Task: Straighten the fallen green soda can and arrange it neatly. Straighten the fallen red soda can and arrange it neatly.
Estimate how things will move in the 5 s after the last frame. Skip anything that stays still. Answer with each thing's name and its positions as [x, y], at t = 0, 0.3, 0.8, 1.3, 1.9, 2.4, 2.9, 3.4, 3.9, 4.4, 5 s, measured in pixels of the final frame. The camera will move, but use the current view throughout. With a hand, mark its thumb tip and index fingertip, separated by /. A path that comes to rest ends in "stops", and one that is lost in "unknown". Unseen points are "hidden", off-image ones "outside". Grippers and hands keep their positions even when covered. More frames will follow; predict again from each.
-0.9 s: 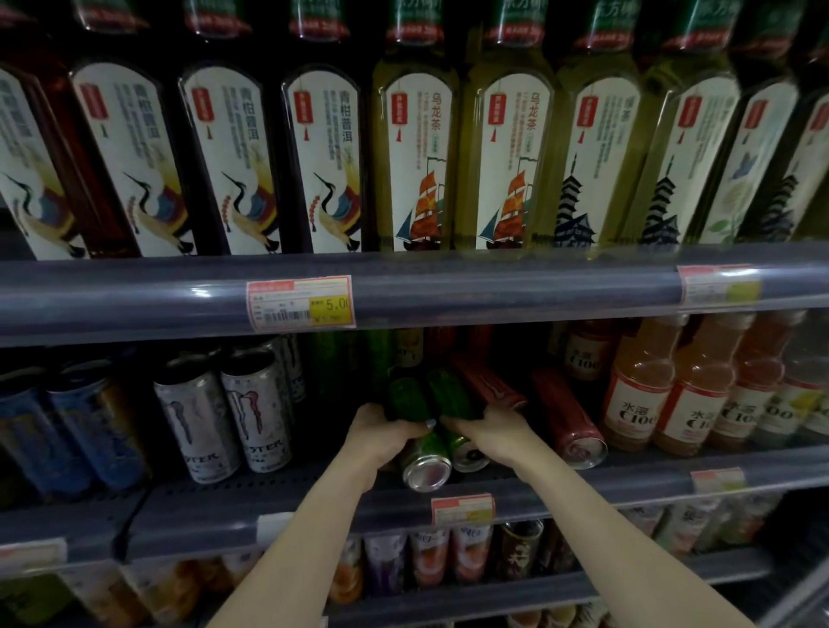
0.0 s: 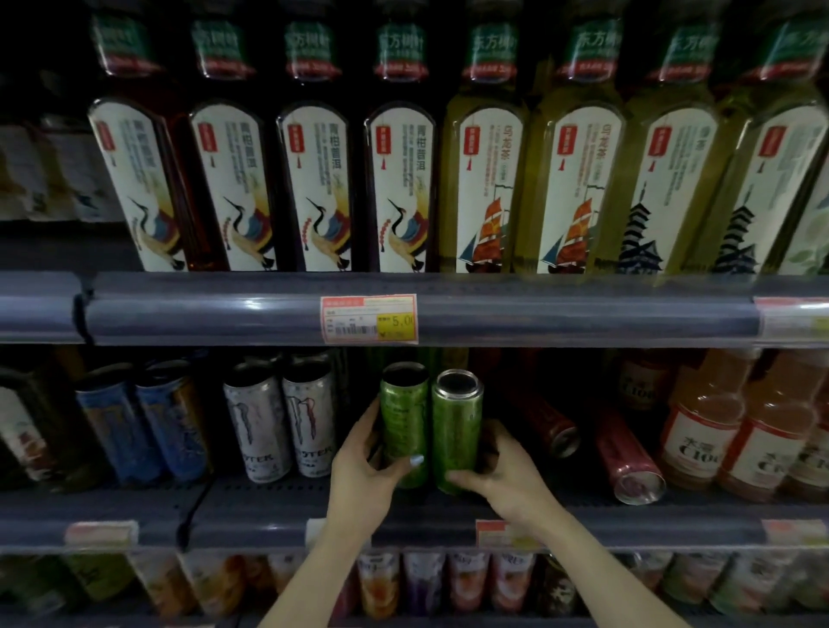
green soda can: [405, 422] [400, 419] [381, 398] stops
green soda can: [457, 429] [452, 421] [430, 397] [428, 394] [435, 393] stops
red soda can: [541, 421] [541, 421] [541, 421] [541, 421] [541, 421] [541, 421] [551, 423] [539, 437] [522, 441] [502, 429] [502, 431]
red soda can: [627, 458] [627, 458] [627, 458] [627, 458] [627, 458] [627, 458] [624, 453] [613, 456] [596, 449] [570, 426] [558, 423]
left hand: [424, 458]/[386, 394] [417, 452]/[377, 389] [400, 426]/[364, 374] [400, 419]/[365, 372] [431, 439]/[383, 398] [544, 432]/[511, 405] [565, 398]/[533, 384] [565, 428]/[547, 396] [541, 450]/[492, 422] [520, 413]/[483, 360] [532, 442]/[492, 400]
right hand: [443, 477]/[460, 426] [437, 464]/[455, 410] [418, 430]/[432, 393] [421, 427]/[431, 393] [465, 442]/[474, 401] [598, 444]/[602, 421] [624, 419]/[618, 415] [592, 449]/[605, 413] [579, 468]/[616, 440] [543, 416]/[586, 373] [540, 440]/[552, 385]

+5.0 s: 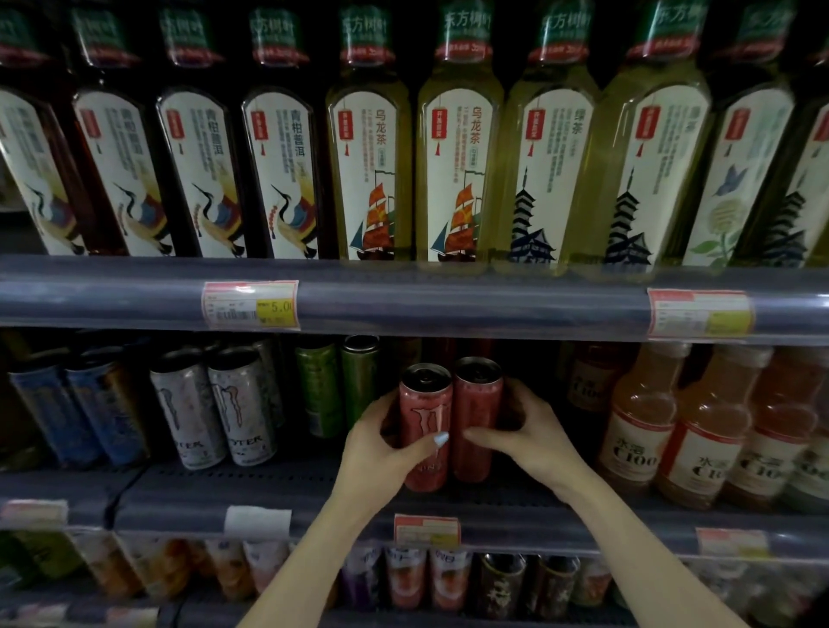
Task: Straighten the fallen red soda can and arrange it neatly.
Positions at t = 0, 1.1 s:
red soda can: [425, 426] [443, 387]
red soda can: [475, 418] [487, 387]
left hand: [447, 437]/[419, 394] [462, 398]/[438, 377]
right hand: [462, 436]/[480, 380] [476, 405]/[487, 371]

